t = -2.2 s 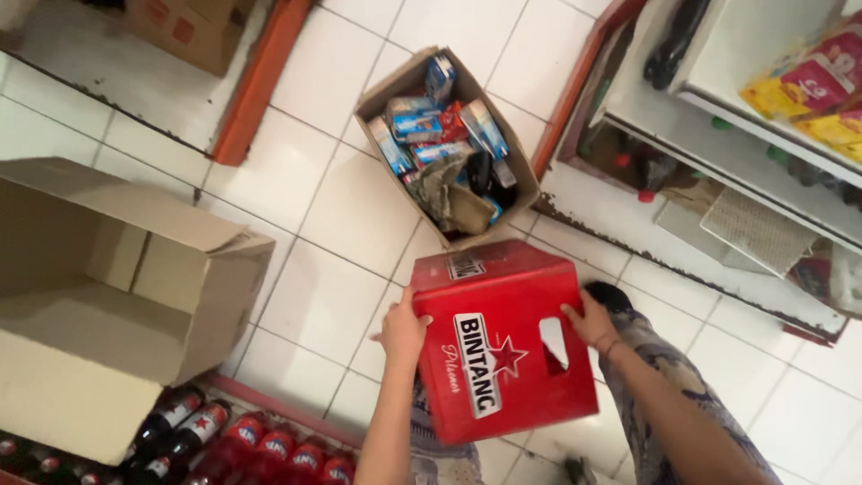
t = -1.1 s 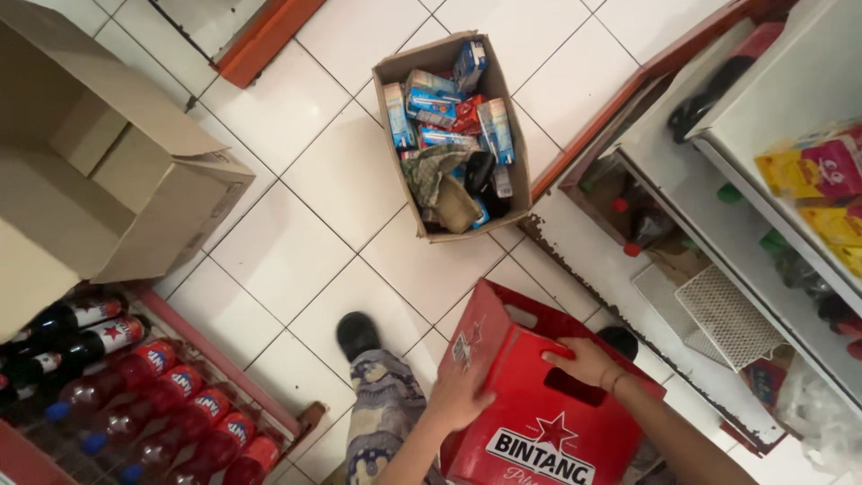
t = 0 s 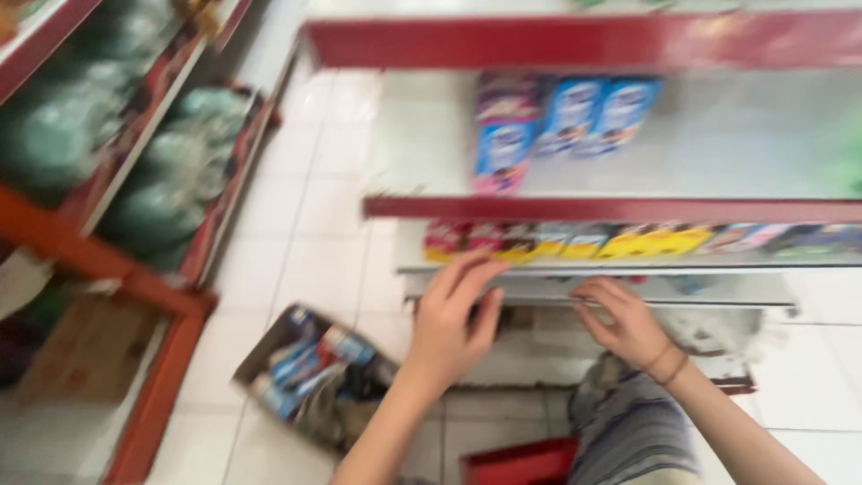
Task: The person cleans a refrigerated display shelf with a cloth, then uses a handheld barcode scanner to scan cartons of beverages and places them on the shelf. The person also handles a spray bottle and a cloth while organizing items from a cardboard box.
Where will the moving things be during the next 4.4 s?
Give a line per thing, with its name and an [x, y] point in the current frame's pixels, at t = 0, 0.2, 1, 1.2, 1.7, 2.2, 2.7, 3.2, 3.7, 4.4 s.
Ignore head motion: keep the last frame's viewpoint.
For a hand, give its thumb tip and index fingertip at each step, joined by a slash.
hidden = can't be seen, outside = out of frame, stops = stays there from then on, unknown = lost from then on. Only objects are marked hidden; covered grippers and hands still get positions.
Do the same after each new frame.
green spray bottle: hidden outside outside outside outside outside outside outside [729, 356] [470, 333]
left hand: [493, 291]/[500, 266] [580, 292]/[594, 265] outside/[861, 248] outside outside outside outside outside [734, 296]/[700, 288] [472, 274]/[454, 269]
right hand: [582, 310]/[579, 297] [730, 277]/[742, 262] outside outside outside [827, 390]/outside [843, 390]/outside [759, 379]/[846, 363] [643, 394]/[686, 336] [453, 379]/[483, 313]

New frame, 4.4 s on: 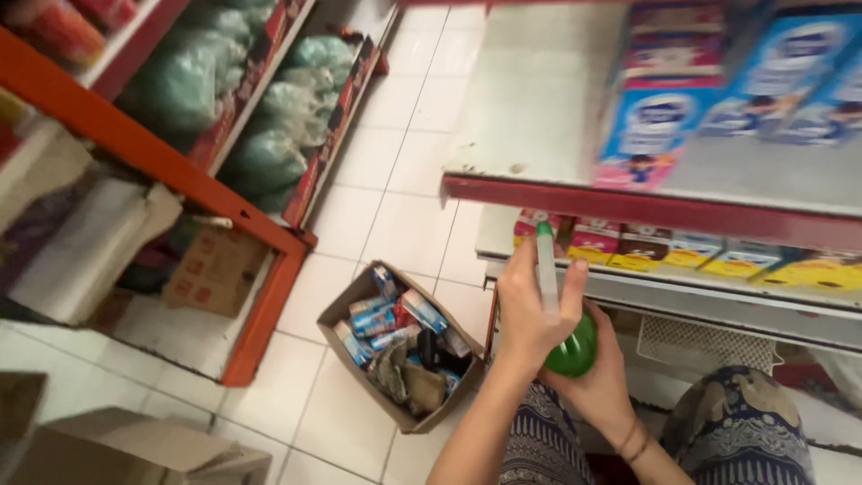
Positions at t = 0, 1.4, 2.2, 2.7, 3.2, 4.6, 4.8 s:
green spray bottle: [566, 330] [360, 328] [440, 326] [440, 325] [436, 331] [461, 369] [461, 369]
olive-brown cloth: hidden hidden [413, 364] [418, 360] [400, 352] [507, 220] [544, 226]
left hand: [581, 259]/[557, 248] [374, 324]/[368, 329] [434, 353]/[423, 335] [442, 366]/[431, 361] [388, 381]/[383, 377] [532, 246]/[477, 215] [574, 237]/[510, 216]
right hand: [534, 366]/[583, 299] [437, 358]/[424, 330] [461, 326]/[465, 306] [460, 327]/[464, 305] [447, 339]/[463, 295] [719, 384]/[728, 322] [702, 364]/[719, 307]

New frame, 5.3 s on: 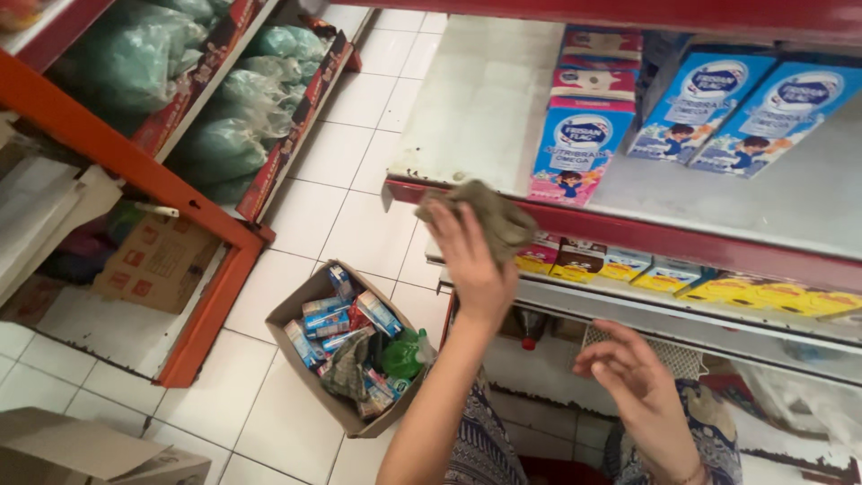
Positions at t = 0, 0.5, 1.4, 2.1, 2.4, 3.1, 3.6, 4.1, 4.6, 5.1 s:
olive-brown cloth: [485, 220] [496, 229] outside outside outside outside outside outside outside [822, 293]
left hand: [501, 243]/[459, 207] [497, 258]/[503, 217] outside outside outside outside outside outside outside [789, 327]/[854, 290]
right hand: [596, 365]/[593, 324] [652, 392]/[647, 355] outside outside outside outside outside outside outside outside

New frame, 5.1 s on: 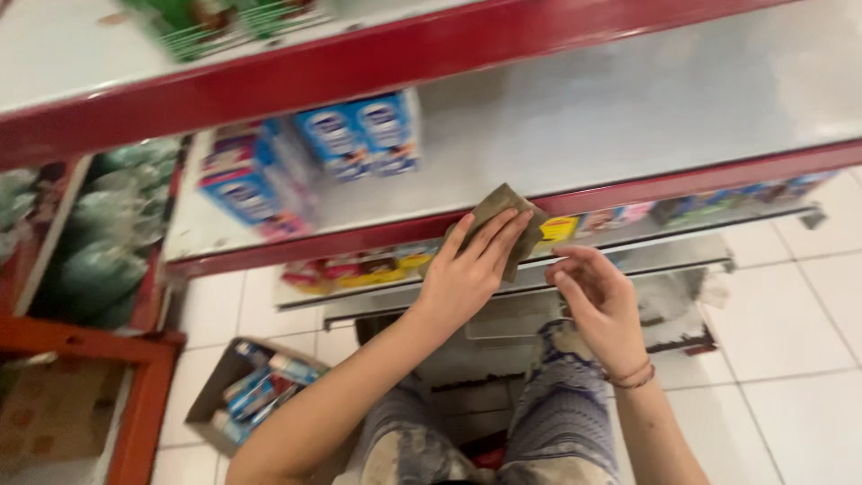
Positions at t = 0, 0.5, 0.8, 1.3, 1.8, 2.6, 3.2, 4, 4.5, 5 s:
olive-brown cloth: [498, 229] [301, 281] [206, 303] [297, 279] [213, 298] [272, 291] [477, 249] [831, 179] outside outside
left hand: [493, 261]/[512, 220] [325, 298]/[327, 261] [234, 318]/[222, 279] [351, 306]/[346, 259] [244, 330]/[232, 286] [304, 313]/[299, 270] [496, 277]/[498, 238] [800, 205]/[811, 172] outside outside
right hand: [559, 277]/[557, 255] [408, 292]/[403, 271] [376, 281]/[367, 237] [406, 294]/[406, 278] [403, 294]/[384, 269] [388, 293]/[373, 266] [575, 277]/[590, 254] [800, 313]/[823, 300] [861, 339]/outside [859, 338]/outside

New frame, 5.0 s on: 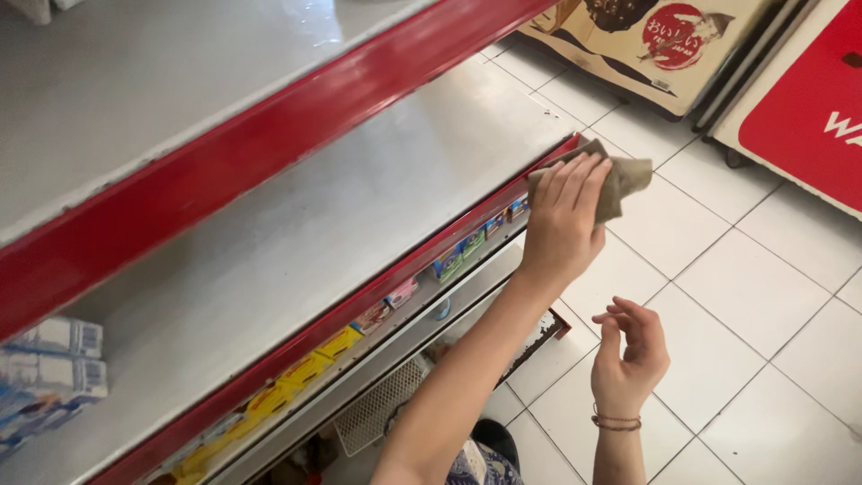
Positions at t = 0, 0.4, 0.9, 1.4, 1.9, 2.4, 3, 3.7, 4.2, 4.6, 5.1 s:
olive-brown cloth: [593, 182] [526, 363] outside outside outside outside stops
left hand: [596, 212]/[606, 164] [524, 365]/[512, 321] outside outside outside outside outside outside outside outside outside
right hand: [610, 316]/[616, 301] [564, 325]/[534, 306] [340, 474]/[326, 474] outside outside outside outside outside outside outside outside

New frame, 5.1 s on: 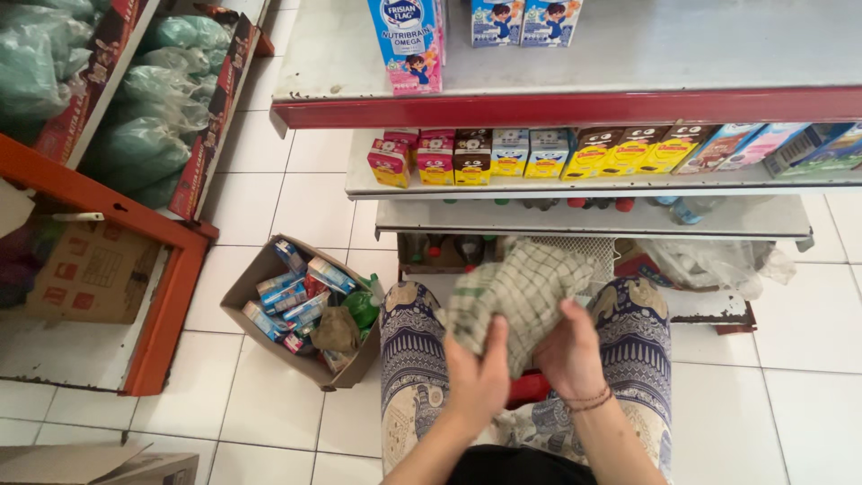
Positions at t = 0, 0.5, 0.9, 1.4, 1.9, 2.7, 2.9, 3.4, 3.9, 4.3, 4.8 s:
green checkered cloth: [519, 296] [525, 299] [550, 277] [538, 92] [670, 107] [328, 137] [343, 132] [415, 139] [391, 149] [419, 143] [403, 151]
left hand: [504, 318]/[498, 290] [540, 347]/[505, 275] [536, 284]/[536, 239] [540, 131]/[580, 101] [666, 150]/[708, 119] [343, 158]/[358, 141] [356, 156]/[367, 130] [429, 163]/[438, 129] [432, 183]/[421, 136] [442, 170]/[454, 137] [438, 180]/[430, 140]
right hand: [562, 300]/[534, 277] [555, 312]/[532, 288] [553, 301]/[561, 275] [641, 254]/[650, 231] [671, 223]/[689, 197] [494, 176]/[512, 108] [496, 182]/[511, 124] [503, 201]/[511, 149] [510, 193]/[508, 149] [511, 199]/[512, 151] [501, 199]/[505, 148]

